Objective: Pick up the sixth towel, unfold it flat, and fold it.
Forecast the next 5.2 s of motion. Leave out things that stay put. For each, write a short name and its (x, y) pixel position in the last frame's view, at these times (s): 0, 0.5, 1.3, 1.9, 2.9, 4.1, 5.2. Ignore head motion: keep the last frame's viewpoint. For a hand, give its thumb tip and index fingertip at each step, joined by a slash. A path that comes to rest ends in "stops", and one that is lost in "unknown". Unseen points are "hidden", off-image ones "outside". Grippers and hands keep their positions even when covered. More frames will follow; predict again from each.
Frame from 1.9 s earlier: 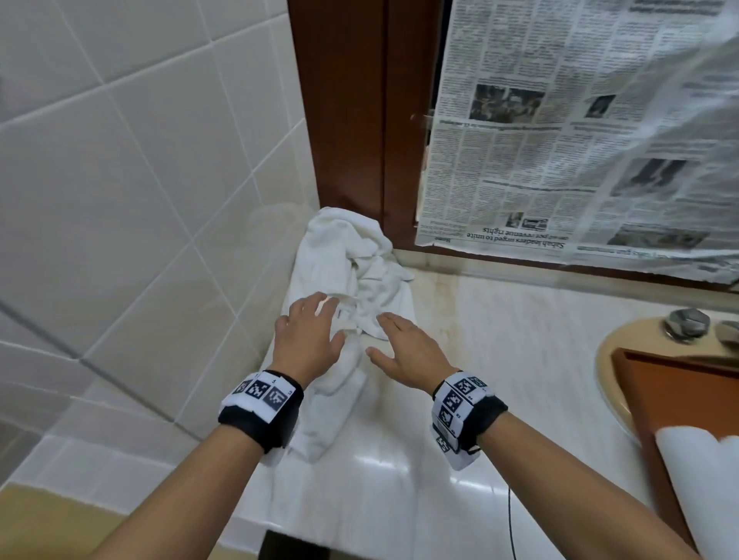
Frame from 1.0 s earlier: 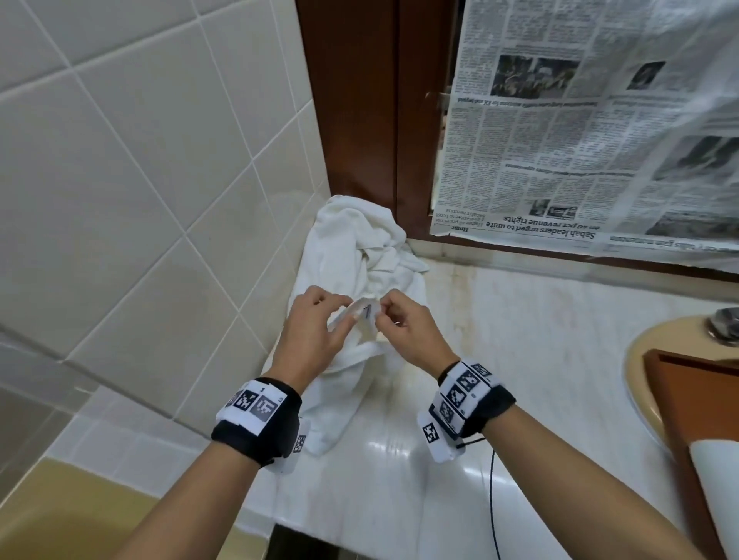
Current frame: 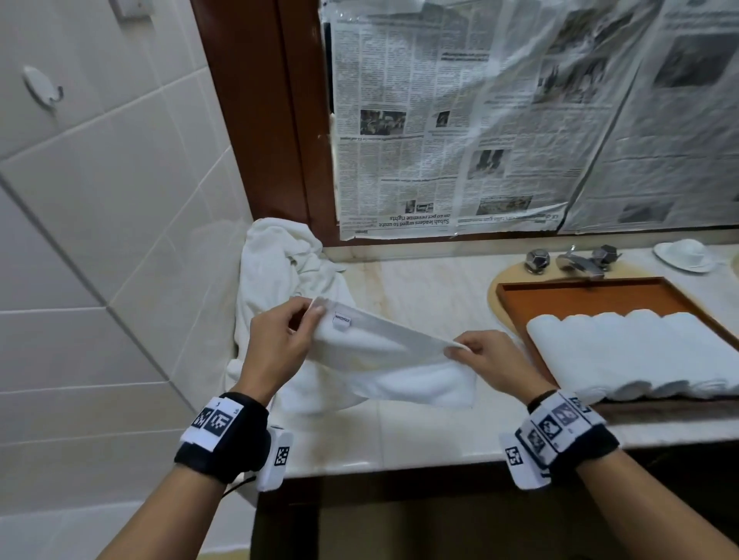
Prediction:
white hand towel: (381, 364) (422, 377) (450, 448) (470, 477) (452, 408) (458, 410) (428, 357)
left hand: (319, 306)/(314, 324) (351, 325)/(347, 343) (404, 408)/(401, 413) (412, 399)/(411, 408) (334, 311)/(336, 313) (338, 298)/(340, 302) (342, 250)/(341, 255)
right hand: (448, 350)/(453, 360) (489, 331)/(495, 339) (480, 405)/(474, 403) (503, 395)/(502, 397) (528, 287)/(527, 290) (549, 290)/(549, 294) (488, 246)/(492, 255)

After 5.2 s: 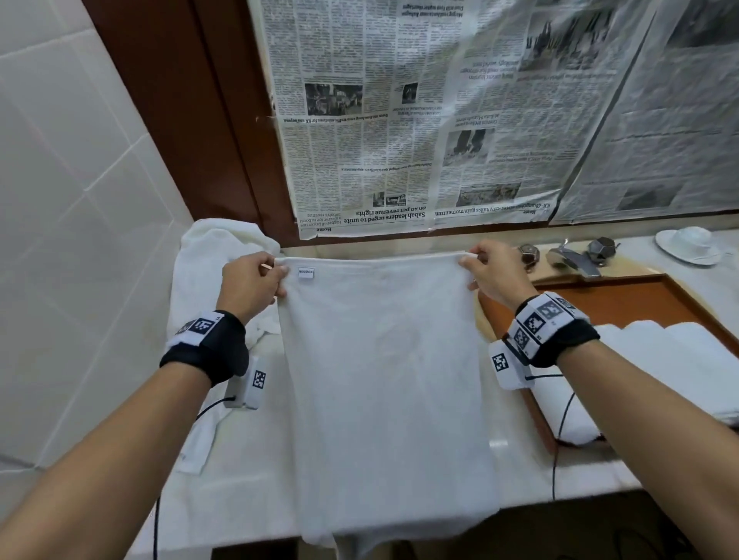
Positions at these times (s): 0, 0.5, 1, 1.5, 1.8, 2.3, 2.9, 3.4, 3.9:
white hand towel: (387, 398) (389, 364) (391, 364) (390, 375) (393, 386) (383, 388) (392, 386) (388, 395) (386, 397)
left hand: (283, 266)/(282, 272) (308, 274)/(306, 279) (316, 280)/(312, 285) (336, 339)/(330, 325) (330, 363)/(323, 339) (307, 416)/(315, 385) (343, 450)/(339, 448) (317, 474)/(316, 467) (324, 508)/(310, 500)
right hand: (462, 256)/(468, 266) (436, 263)/(437, 267) (431, 270)/(432, 268) (411, 334)/(418, 315) (420, 342)/(427, 320) (410, 381)/(415, 356) (410, 439)/(412, 404) stops

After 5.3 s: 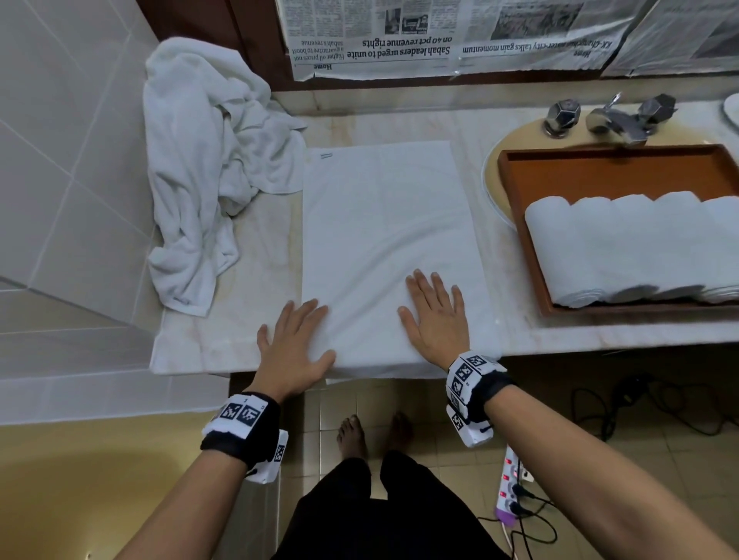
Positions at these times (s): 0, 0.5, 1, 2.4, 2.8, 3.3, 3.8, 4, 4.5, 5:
white hand towel: (390, 260) (388, 261) (392, 256) (390, 256) (389, 232) (394, 215) (400, 211) (399, 217) (408, 216) (415, 215)
left hand: (332, 352)/(325, 307) (348, 320)/(337, 289) (364, 287)/(355, 261) (355, 203)/(342, 181) (374, 167)/(363, 152) (365, 150)/(352, 131) (381, 142)/(370, 138) (429, 140)/(422, 134) (454, 140)/(449, 142) (454, 131)/(461, 133)
right hand: (406, 308)/(412, 278) (407, 309)/(414, 278) (405, 299)/(407, 267) (411, 207)/(420, 183) (390, 171)/(393, 151) (409, 144)/(409, 127) (456, 181)/(470, 171) (472, 197)/(479, 201) (473, 200)/(474, 205) (477, 191)/(482, 190)

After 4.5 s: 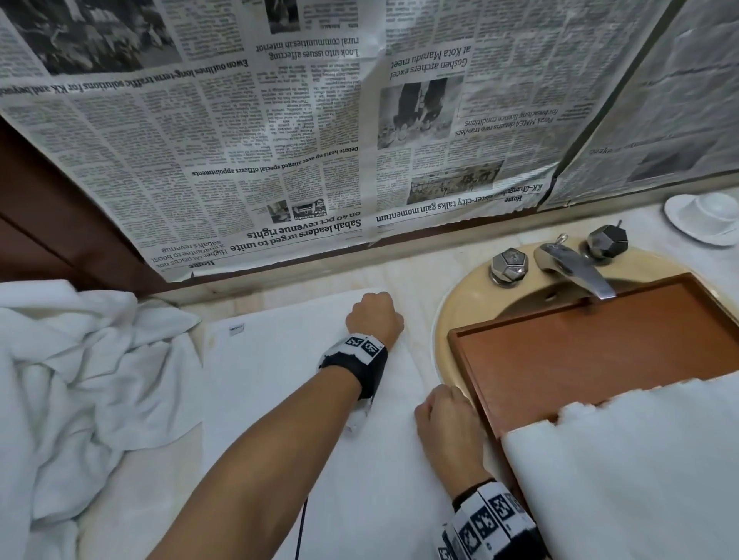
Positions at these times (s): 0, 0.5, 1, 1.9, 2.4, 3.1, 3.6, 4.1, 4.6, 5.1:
white hand towel: (346, 439) (355, 446) (335, 469) (280, 466) (289, 499) (293, 548) (308, 551) (308, 547) (328, 533) outside
left hand: (389, 314)/(384, 315) (386, 307)/(396, 304) (349, 308)/(342, 303) (234, 368)/(220, 355) (247, 423)/(242, 395) (256, 522)/(264, 459) (281, 528)/(282, 479) (288, 521)/(284, 476) (289, 461)/(294, 449) (244, 515)/(263, 502)
right hand: (428, 404)/(431, 407) (431, 398)/(437, 398) (402, 402)/(404, 410) (239, 433)/(248, 437) (291, 436)/(304, 391) (325, 494)/(329, 445) (350, 517)/(340, 472) outside/(360, 543) (390, 527)/(396, 519) outside

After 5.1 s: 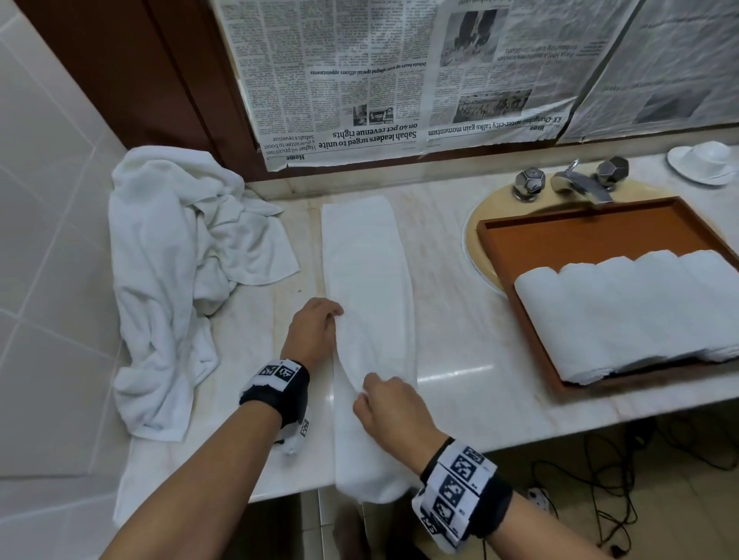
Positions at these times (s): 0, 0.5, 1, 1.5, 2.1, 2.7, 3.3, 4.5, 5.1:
white hand towel: (374, 341) (372, 355) (375, 345) (378, 338) (381, 332) (383, 326) (385, 334) (389, 330) (386, 336)
left hand: (327, 320)/(339, 315) (339, 344)/(336, 324) (351, 338)/(343, 311) (351, 320)/(339, 301) (340, 301)/(327, 278) (357, 276)/(349, 256) (360, 322)/(352, 297) (357, 326)/(355, 312) (368, 358)/(354, 329)
right hand: (360, 393)/(370, 403) (397, 351)/(396, 325) (395, 333)/(391, 309) (401, 297)/(406, 273) (405, 283)/(406, 261) (387, 270)/(387, 248) (414, 324)/(410, 299) (379, 383)/(387, 390) (425, 350)/(433, 359)

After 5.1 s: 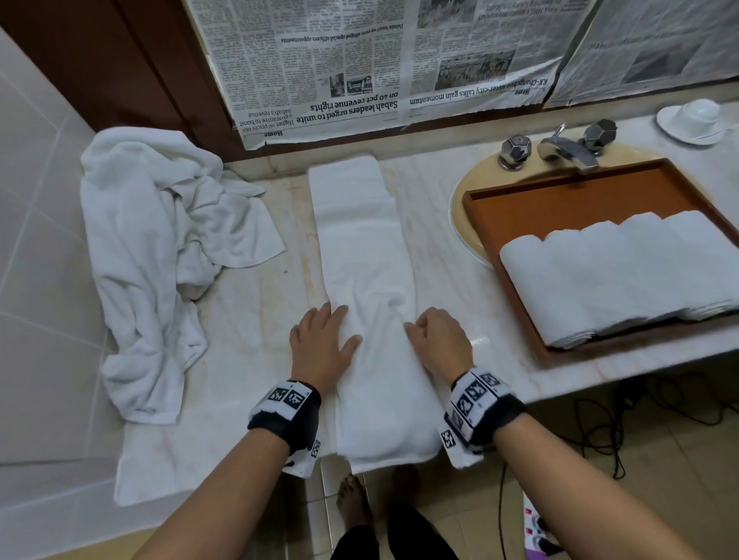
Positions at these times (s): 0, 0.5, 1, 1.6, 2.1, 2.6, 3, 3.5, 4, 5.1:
white hand towel: (373, 312) (377, 308) (377, 308) (377, 308) (373, 312) (378, 314) (377, 308) (379, 305) (384, 296) (376, 300)
left hand: (356, 334)/(341, 306) (354, 334)/(342, 304) (361, 339)/(341, 306) (356, 343)/(338, 311) (354, 377)/(342, 344) (370, 328)/(365, 297) (370, 306)/(360, 279) (371, 280)/(364, 259) (353, 237)/(342, 218) (358, 321)/(347, 294)
right hand: (412, 324)/(421, 332) (431, 312)/(434, 317) (424, 334)/(431, 341) (449, 344)/(451, 356) (449, 375)/(459, 392) (401, 333)/(395, 306) (386, 301)/(377, 278) (378, 286)/(372, 263) (394, 227)/(391, 209) (429, 300)/(429, 275)

